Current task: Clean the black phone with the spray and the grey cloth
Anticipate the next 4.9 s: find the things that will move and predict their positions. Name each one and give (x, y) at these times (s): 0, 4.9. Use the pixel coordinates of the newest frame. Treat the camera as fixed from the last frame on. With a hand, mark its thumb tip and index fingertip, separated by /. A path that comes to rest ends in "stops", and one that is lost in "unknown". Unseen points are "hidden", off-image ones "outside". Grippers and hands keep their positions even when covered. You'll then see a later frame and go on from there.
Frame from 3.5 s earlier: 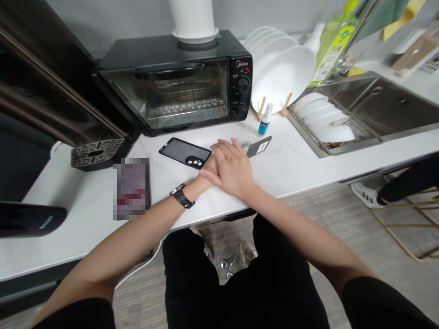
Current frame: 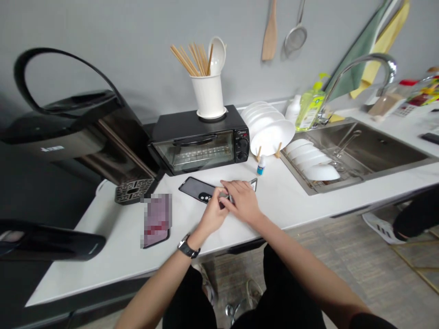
grey cloth: (230, 196) (240, 208)
left hand: (233, 201)/(228, 193) (246, 210)/(249, 207)
right hand: (221, 197)/(221, 183) (234, 206)/(231, 198)

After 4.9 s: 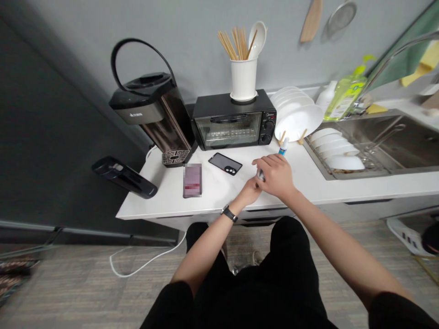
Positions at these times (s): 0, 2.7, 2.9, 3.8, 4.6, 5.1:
grey cloth: (261, 175) (250, 169) (249, 171) (246, 177) (247, 178) (265, 178)
right hand: (256, 172)/(254, 167) (244, 172)/(239, 170) (255, 174)/(248, 173) (234, 192)/(235, 180) (232, 190)/(236, 178) (261, 186)/(261, 174)

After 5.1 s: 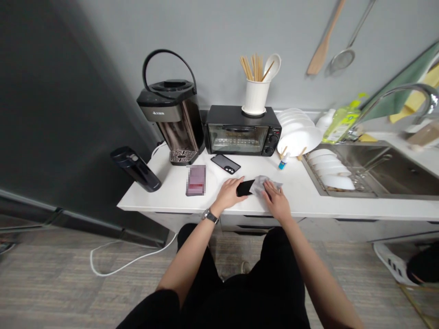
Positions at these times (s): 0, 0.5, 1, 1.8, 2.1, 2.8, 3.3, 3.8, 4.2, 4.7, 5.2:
grey cloth: (265, 186) (248, 192) (253, 185) (255, 182) (250, 190) (249, 187) (265, 182) (248, 191) (266, 180) (252, 191) (246, 185)
right hand: (261, 193)/(262, 183) (241, 205)/(241, 191) (236, 194)/(244, 182) (242, 189)/(250, 180) (237, 201)/(239, 191) (236, 193)/(240, 184) (262, 190)/(266, 183) (241, 203)/(242, 193) (256, 186)/(264, 179) (250, 203)/(251, 192) (235, 194)/(242, 184)

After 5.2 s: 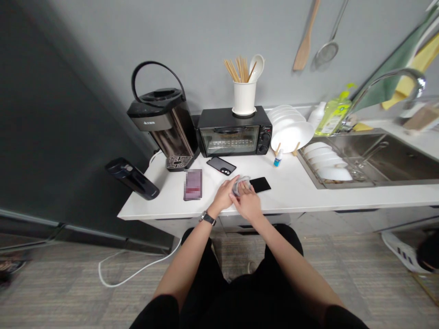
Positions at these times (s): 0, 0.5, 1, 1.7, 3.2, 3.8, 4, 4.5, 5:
black phone: (253, 186) (250, 188) (253, 186) (251, 188) (242, 182) (251, 183) (252, 181) (251, 182) (242, 201)
grey cloth: (242, 185) (259, 182) (244, 188) (258, 180) (275, 187) stops
black-rimmed phone case: (222, 165) (222, 165) (222, 165) (222, 165) (219, 169) (231, 191) (233, 194) stops
left hand: (239, 196)/(240, 177) (244, 199)/(241, 176) (241, 199)/(240, 177) (244, 199)/(242, 177) (231, 179)/(233, 172) (227, 194)/(231, 187) (232, 199)/(227, 191) (242, 218)/(232, 199) (231, 222)/(231, 212)
right hand: (232, 195)/(238, 184) (258, 189)/(260, 181) (246, 201)/(244, 192) (250, 194)/(253, 183) (237, 191)/(244, 179) (252, 197)/(259, 176) (251, 196)/(260, 175) (250, 194)/(259, 174) (242, 212)/(247, 191)

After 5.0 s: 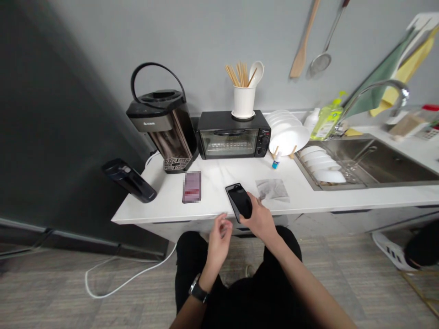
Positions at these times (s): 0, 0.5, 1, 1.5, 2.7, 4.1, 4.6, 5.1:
black phone: (242, 203) (239, 204) (244, 215) (246, 222) (245, 182) (245, 186) (248, 184) (249, 184)
grey cloth: (272, 190) (272, 190) (272, 190) (272, 190) (278, 179) (251, 179) (240, 189) (242, 186)
black-rimmed phone case: (235, 198) (238, 203) (244, 216) (246, 223) (244, 183) (245, 187) (247, 185) (249, 185)
left hand: (231, 224)/(232, 214) (243, 220)/(245, 212) (238, 228)/(243, 220) (241, 237)/(247, 229) (240, 194)/(234, 179) (241, 196)/(233, 174) stops
right hand: (243, 214)/(248, 193) (242, 208)/(244, 199) (253, 226)/(253, 237) (253, 230)/(255, 240) (281, 180)/(279, 181) (240, 194)/(243, 180) (239, 202)/(241, 185) (238, 199)/(241, 182)

